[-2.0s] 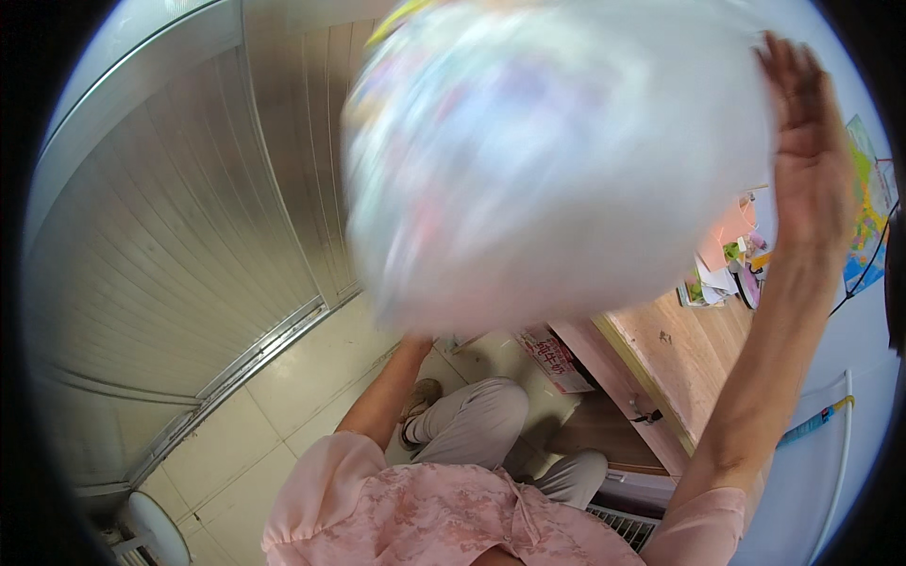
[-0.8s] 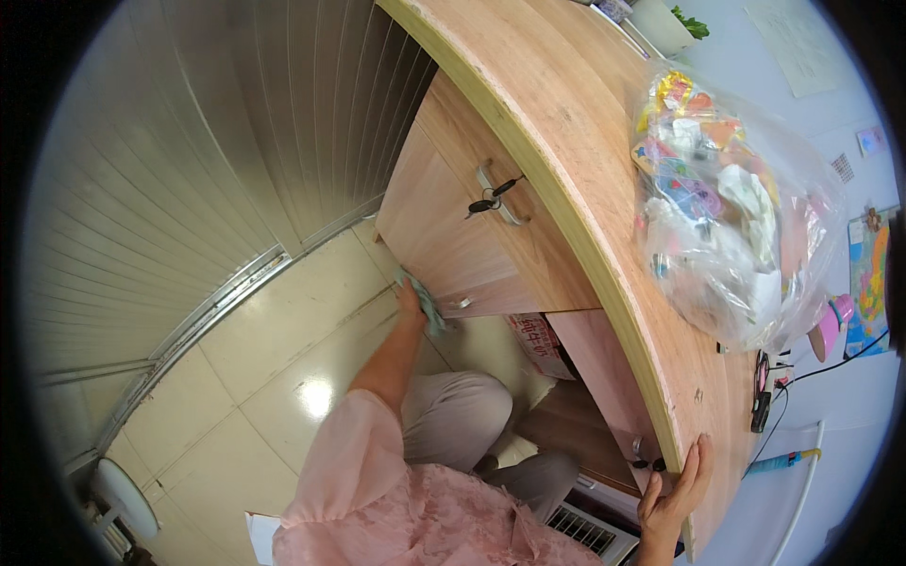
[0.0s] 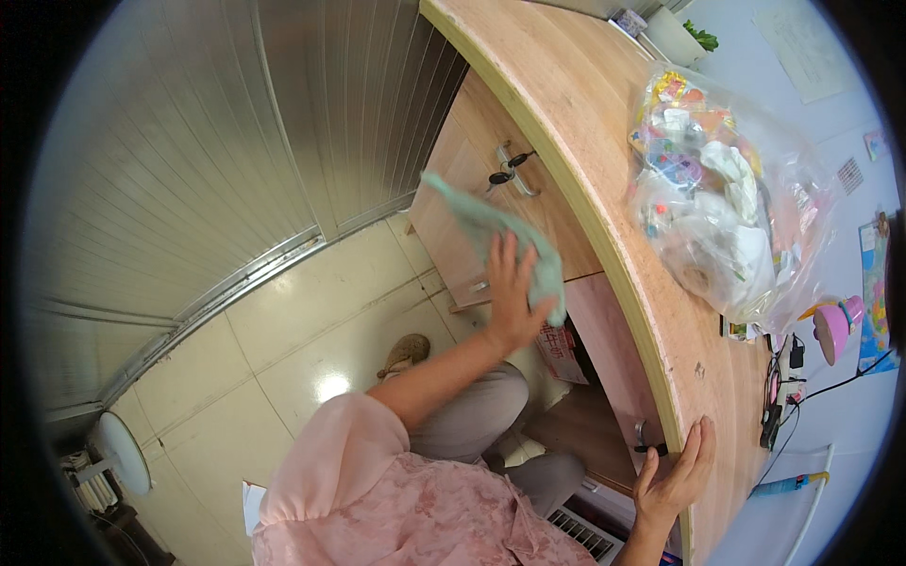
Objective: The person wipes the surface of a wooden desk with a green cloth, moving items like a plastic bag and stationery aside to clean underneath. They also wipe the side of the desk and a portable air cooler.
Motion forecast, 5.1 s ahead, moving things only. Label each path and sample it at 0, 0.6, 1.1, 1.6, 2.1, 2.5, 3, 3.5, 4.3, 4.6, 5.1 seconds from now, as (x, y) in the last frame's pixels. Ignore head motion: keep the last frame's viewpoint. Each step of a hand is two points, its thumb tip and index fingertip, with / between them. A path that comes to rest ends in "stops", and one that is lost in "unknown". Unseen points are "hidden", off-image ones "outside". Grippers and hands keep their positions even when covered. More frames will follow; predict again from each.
green cloth: (507, 241) (459, 189) (484, 38) (502, 44) (670, 346) (678, 390) (700, 408) (702, 384) (578, 316) (558, 248) (559, 248)
left hand: (544, 281)/(514, 232) (467, 186)/(465, 172) (530, 60)/(512, 42) (559, 81)/(531, 55) (681, 412)/(698, 370) (759, 319)/(760, 305) (775, 211)/(775, 170) (623, 84)/(615, 82) (574, 330)/(559, 283) (578, 272)/(551, 225) (579, 287)/(572, 244)
right hand: (660, 449)/(700, 423) (653, 442)/(696, 420) (653, 440)/(691, 422) (649, 436)/(690, 416) (682, 465)/(717, 450) (662, 422)/(698, 394) (674, 439)/(705, 414) (656, 417)/(686, 399) (724, 447)/(746, 419) (701, 428)/(711, 406) (700, 424)/(711, 404)

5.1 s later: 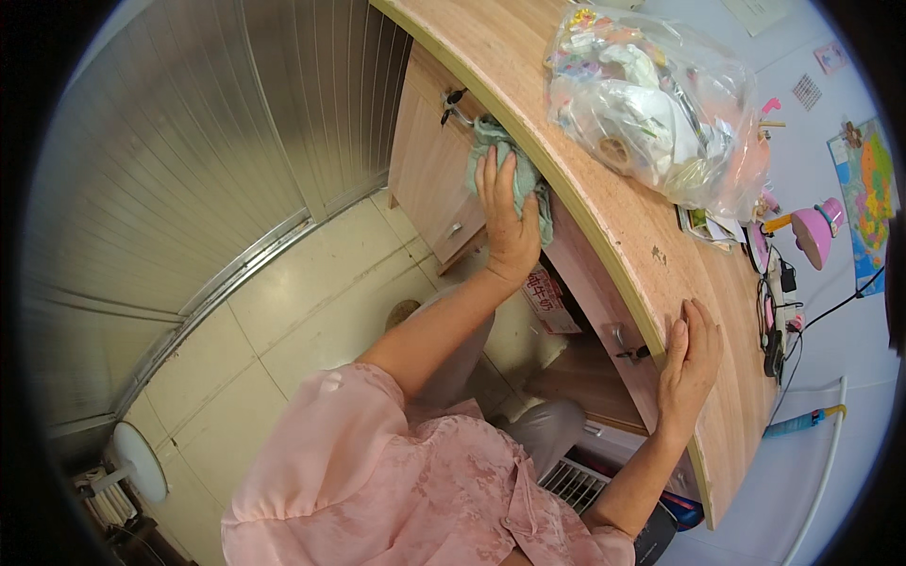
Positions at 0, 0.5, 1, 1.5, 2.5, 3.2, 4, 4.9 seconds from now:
green cloth: (510, 173) (406, 79) (423, 94) (497, 172) (408, 184) (438, 264) (540, 234) (612, 390)
left hand: (537, 208)/(519, 166) (407, 94)/(382, 66) (419, 111)/(422, 86) (524, 211)/(513, 172) (424, 169)/(411, 162) (417, 236)/(412, 240) (533, 216)/(504, 171) (606, 407)/(624, 397)
right hand: (680, 323)/(690, 305) (681, 324)/(690, 308) (685, 323)/(691, 308) (687, 324)/(693, 309) (692, 333)/(696, 314) (692, 333)/(694, 314) (679, 328)/(689, 312) (584, 424)/(619, 412)

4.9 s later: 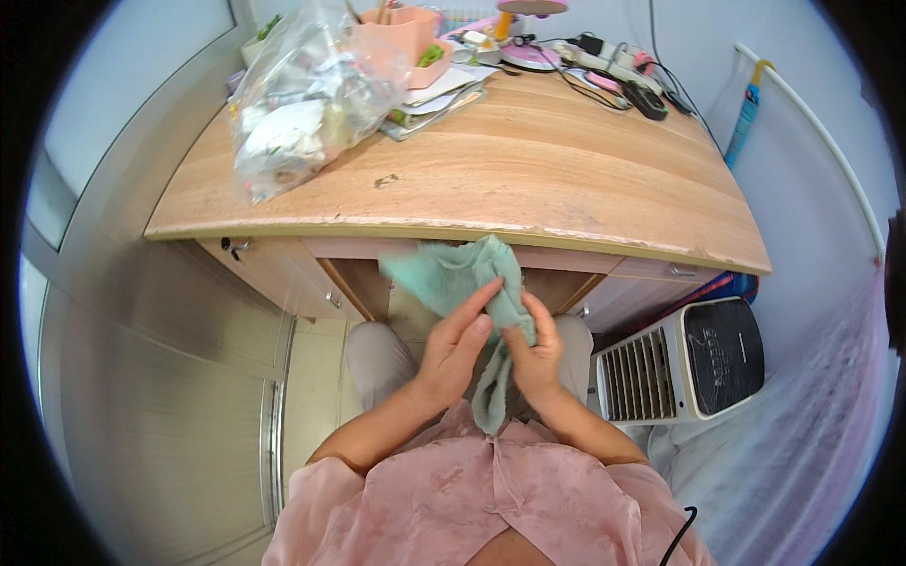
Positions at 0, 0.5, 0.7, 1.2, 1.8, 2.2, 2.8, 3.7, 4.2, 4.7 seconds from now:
green cloth: (478, 290) (528, 270) (590, 278) (546, 269) (651, 282) (699, 298) (648, 279) (636, 303) (566, 333) (659, 217)
left hand: (460, 311)/(485, 287) (444, 165)/(439, 151) (432, 169)/(426, 157) (434, 172)/(423, 159) (426, 170)/(416, 159) (421, 171)/(412, 161) (416, 173)/(406, 160) (402, 176)/(398, 161) (416, 181)/(411, 163) (431, 185)/(420, 165)
right hand: (504, 331)/(523, 294) (507, 293)/(490, 274) (566, 289)/(565, 273) (545, 282)/(538, 264) (618, 279)/(636, 265) (683, 284)/(701, 273) (615, 293)/(628, 283) (615, 307)/(623, 306) (585, 324)/(581, 315) (660, 224)/(671, 208)

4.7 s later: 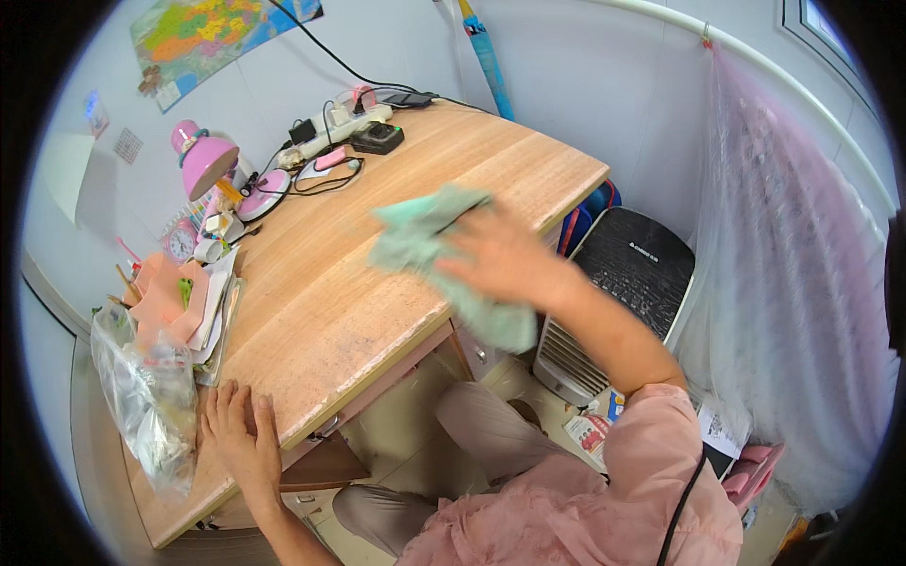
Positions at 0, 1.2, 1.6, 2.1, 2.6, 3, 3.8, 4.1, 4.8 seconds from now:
green cloth: (446, 252) (485, 132) (554, 191) (464, 141) (508, 166) (393, 255) (316, 323) (488, 161) (298, 274)
right hand: (448, 261)/(452, 229) (470, 144)/(484, 128) (548, 203)/(554, 176) (440, 158)/(455, 141) (493, 178)/(500, 162) (392, 283)/(388, 240) (363, 334)/(331, 311) (455, 166)/(474, 162) (318, 294)/(310, 274)

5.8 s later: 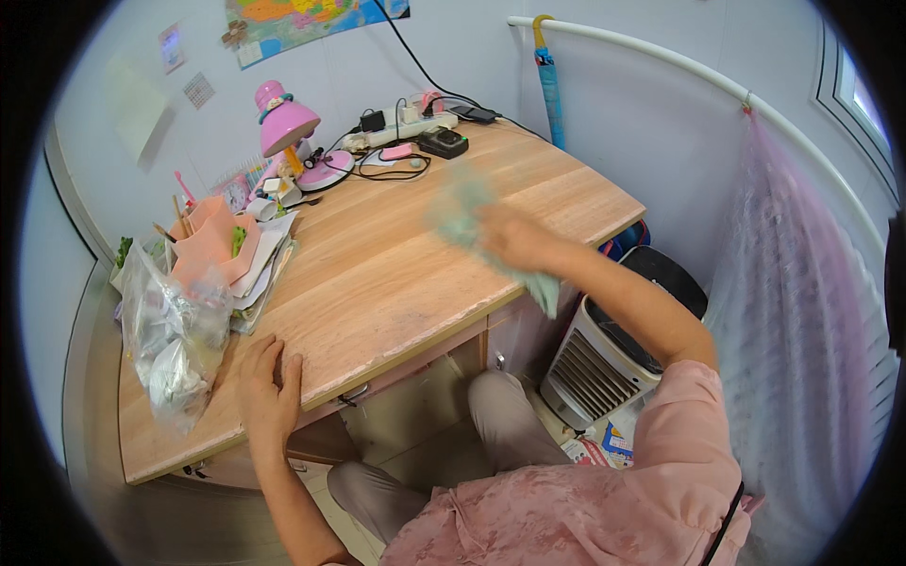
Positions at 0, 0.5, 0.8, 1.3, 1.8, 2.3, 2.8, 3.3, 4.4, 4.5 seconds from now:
green cloth: (478, 226) (525, 205) (370, 245) (345, 290) (320, 318) (337, 300) (372, 256) (356, 258) (243, 380) (230, 409)
clear plastic bag of small items: (173, 340) (173, 340) (173, 340) (173, 340) (186, 336) (153, 348) (173, 380) (177, 372) (117, 453) (134, 492)
left hand: (294, 359)/(277, 345) (298, 360)/(280, 344) (302, 360)/(283, 344) (238, 373)/(226, 364) (148, 252)/(122, 255) (69, 303)/(75, 299) (111, 352)/(106, 301) (154, 301)/(151, 321) unknown
right hand: (490, 239)/(487, 224) (516, 217)/(518, 206) (390, 260)/(380, 250) (374, 296)/(359, 283) (364, 330)/(344, 316) (373, 310)/(357, 296) (392, 274)/(378, 263) (368, 291)/(355, 283) (277, 407)/(256, 396) (269, 434)/(248, 426)

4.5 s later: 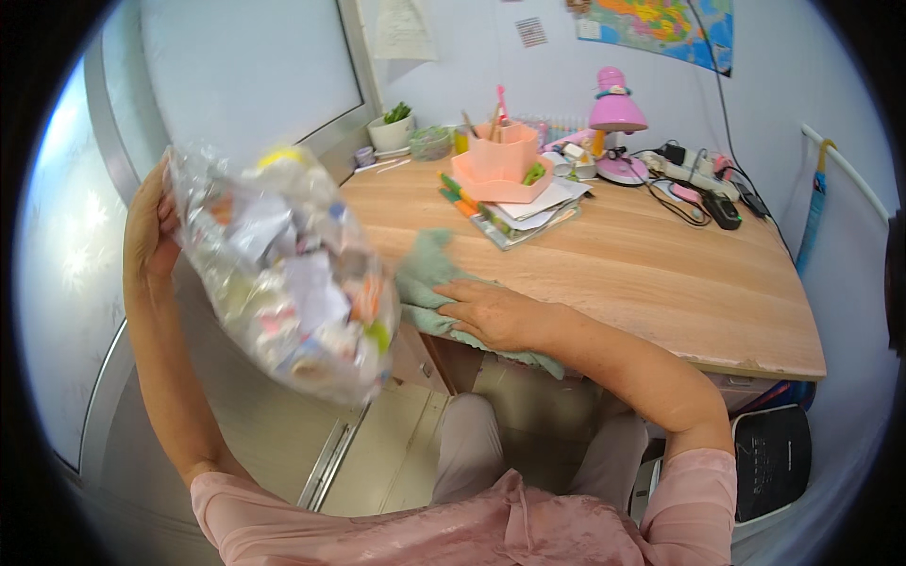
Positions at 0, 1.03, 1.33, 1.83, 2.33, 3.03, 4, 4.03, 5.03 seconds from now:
green cloth: (442, 287) (381, 258) (370, 253) (397, 235) (388, 247) (378, 254) hidden hidden (411, 235)
clear plastic bag of small items: (290, 276) (372, 360) (346, 362) (351, 357) (340, 356) (363, 358) (367, 365) (367, 365) (361, 352)
black-headed keys: (346, 306) (346, 306) (346, 306) (346, 306) (345, 296) (348, 293) (367, 328) (366, 331) hidden
left hand: (166, 158)/(177, 168) (341, 333)/(344, 314) (344, 332)/(345, 315) (345, 310)/(346, 297) (355, 295)/(352, 293) (358, 297)/(352, 299) (360, 312)/(356, 306) (359, 315)/(354, 309) (302, 335)/(298, 325)
right hand: (459, 329)/(444, 311) (409, 274)/(400, 259) (403, 265)/(395, 251) (411, 244)/(406, 229) (406, 253)/(397, 240) (404, 267)/(394, 254) unknown

